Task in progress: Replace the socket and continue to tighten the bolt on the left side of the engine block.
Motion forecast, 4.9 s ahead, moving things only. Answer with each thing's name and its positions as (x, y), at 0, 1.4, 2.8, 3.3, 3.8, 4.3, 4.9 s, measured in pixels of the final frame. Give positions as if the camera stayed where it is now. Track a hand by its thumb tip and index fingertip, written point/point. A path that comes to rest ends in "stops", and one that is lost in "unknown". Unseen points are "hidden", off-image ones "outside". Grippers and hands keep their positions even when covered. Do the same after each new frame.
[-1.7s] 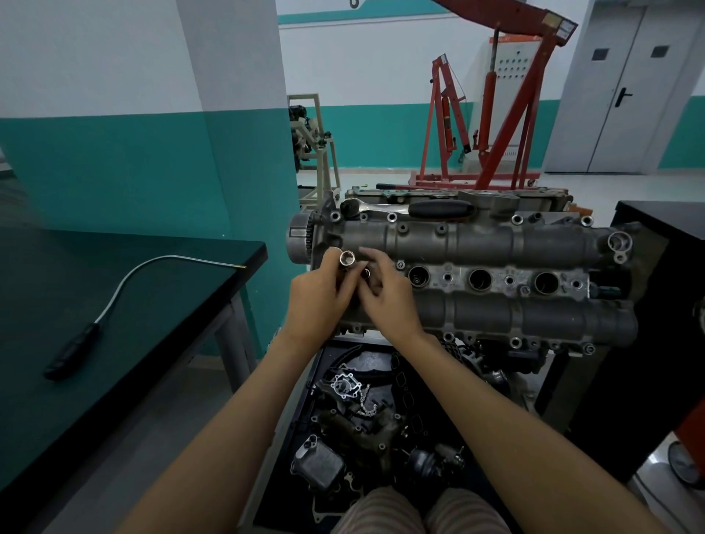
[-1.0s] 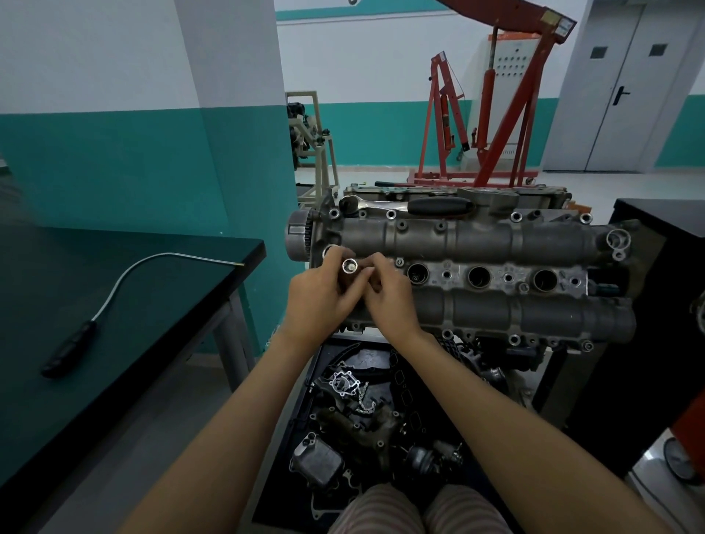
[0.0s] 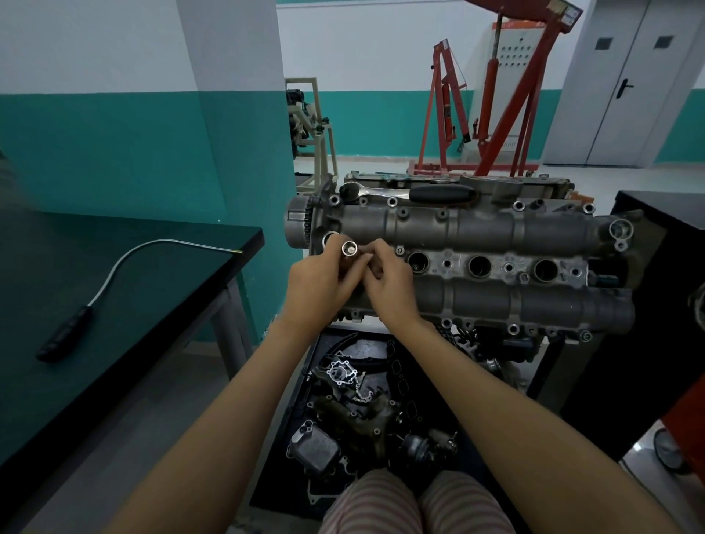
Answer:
left hand: (366, 255)/(347, 250) (367, 252)/(347, 257) (362, 256)/(356, 255) (363, 259)/(358, 245) (356, 255)/(354, 235) (354, 252)/(352, 246) (359, 254)/(344, 260)
right hand: (357, 259)/(354, 256) (356, 262)/(356, 258) (351, 263)/(355, 253) (355, 262)/(352, 253) (355, 260)/(355, 261) (355, 260)/(351, 236) (352, 263)/(354, 248)

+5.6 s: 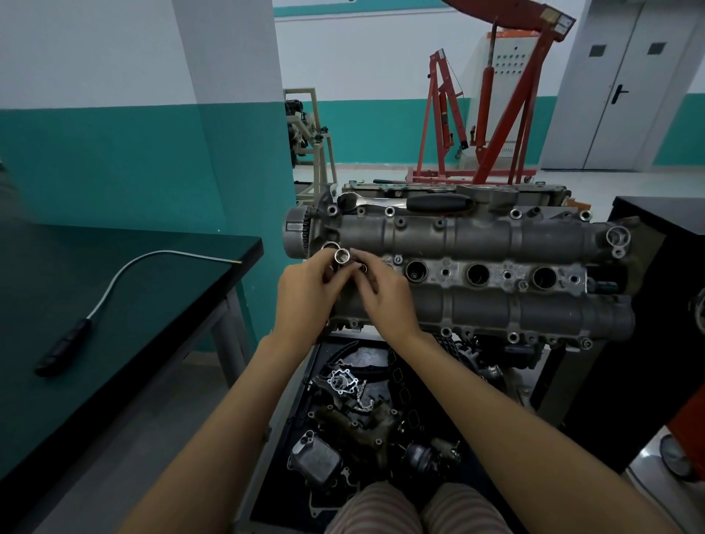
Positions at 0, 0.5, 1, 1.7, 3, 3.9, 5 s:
left hand: (354, 262)/(341, 265) (359, 266)/(348, 271) (359, 269)/(349, 257) (352, 266)/(347, 251) (351, 267)/(355, 255) (369, 263)/(337, 272) (364, 256)/(343, 282)
right hand: (353, 269)/(349, 249) (353, 273)/(352, 262) (354, 271)/(350, 265) (353, 270)/(357, 246) (352, 272)/(358, 271) stops

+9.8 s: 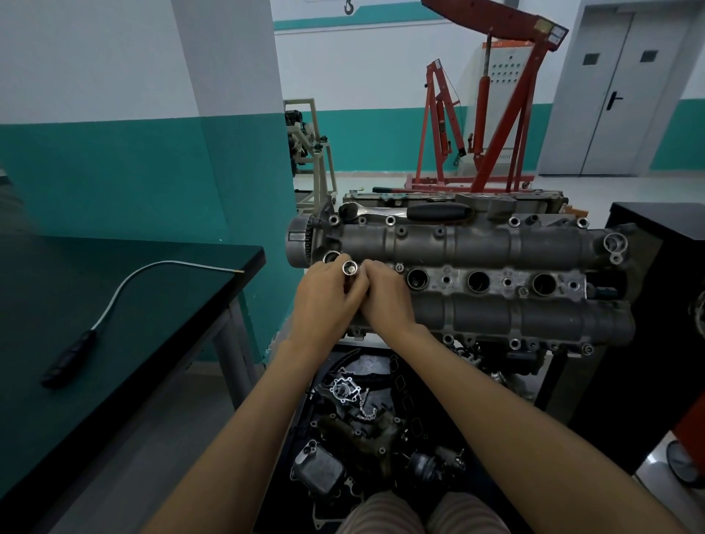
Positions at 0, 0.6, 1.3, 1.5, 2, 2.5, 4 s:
left hand: (361, 265)/(345, 287) (357, 265)/(344, 292) (361, 264)/(341, 288) (363, 271)/(342, 285) (361, 268)/(343, 283) (361, 269)/(342, 286) (323, 245)/(312, 285)
right hand: (356, 281)/(358, 288) (352, 278)/(358, 281) (351, 281)/(355, 282) (355, 279)/(366, 285) (351, 280)/(364, 282) (350, 277)/(365, 279) (375, 269)/(366, 278)

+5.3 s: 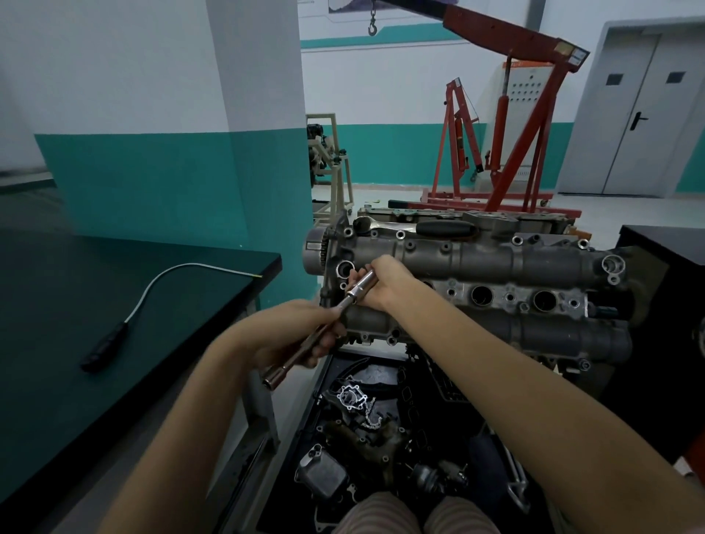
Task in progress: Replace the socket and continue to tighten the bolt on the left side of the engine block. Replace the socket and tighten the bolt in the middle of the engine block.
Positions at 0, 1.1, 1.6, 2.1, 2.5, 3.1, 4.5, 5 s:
chrome extension bar with deep socket: (324, 328) (306, 286) (319, 309) (235, 322) (191, 346) (226, 333) hidden (430, 285)
spark plug: hidden (333, 290) (294, 284) (177, 287) (165, 309) (152, 317) stops
left hand: (344, 312)/(343, 337) (322, 240)/(323, 268) (284, 256)/(292, 285) (179, 269)/(180, 280) (157, 309)/(161, 310) (228, 252)/(226, 253) (434, 263)/(419, 263) (443, 287)/(434, 284)
right hand: (366, 271)/(361, 265) (320, 222)/(297, 265) (287, 248)/(291, 274) (211, 287)/(211, 293) (193, 316)/(183, 317) (220, 261)/(220, 285) (414, 293)/(427, 280) (419, 291)/(430, 290)

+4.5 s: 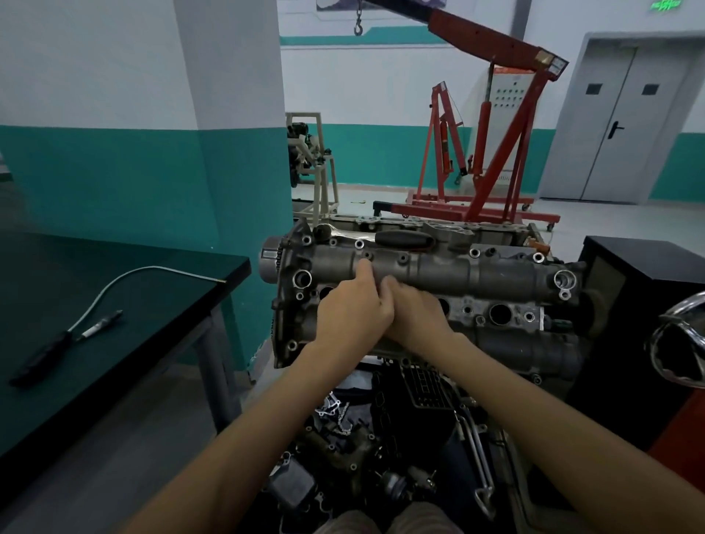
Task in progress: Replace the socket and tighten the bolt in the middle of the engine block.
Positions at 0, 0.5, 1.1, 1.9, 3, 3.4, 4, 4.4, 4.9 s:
left hand: (386, 276)/(373, 275) (392, 302)/(384, 299) (387, 308)/(377, 303) (396, 301)/(372, 301) (392, 290)/(366, 310) (392, 288)/(368, 313) (398, 299)/(371, 312) stops

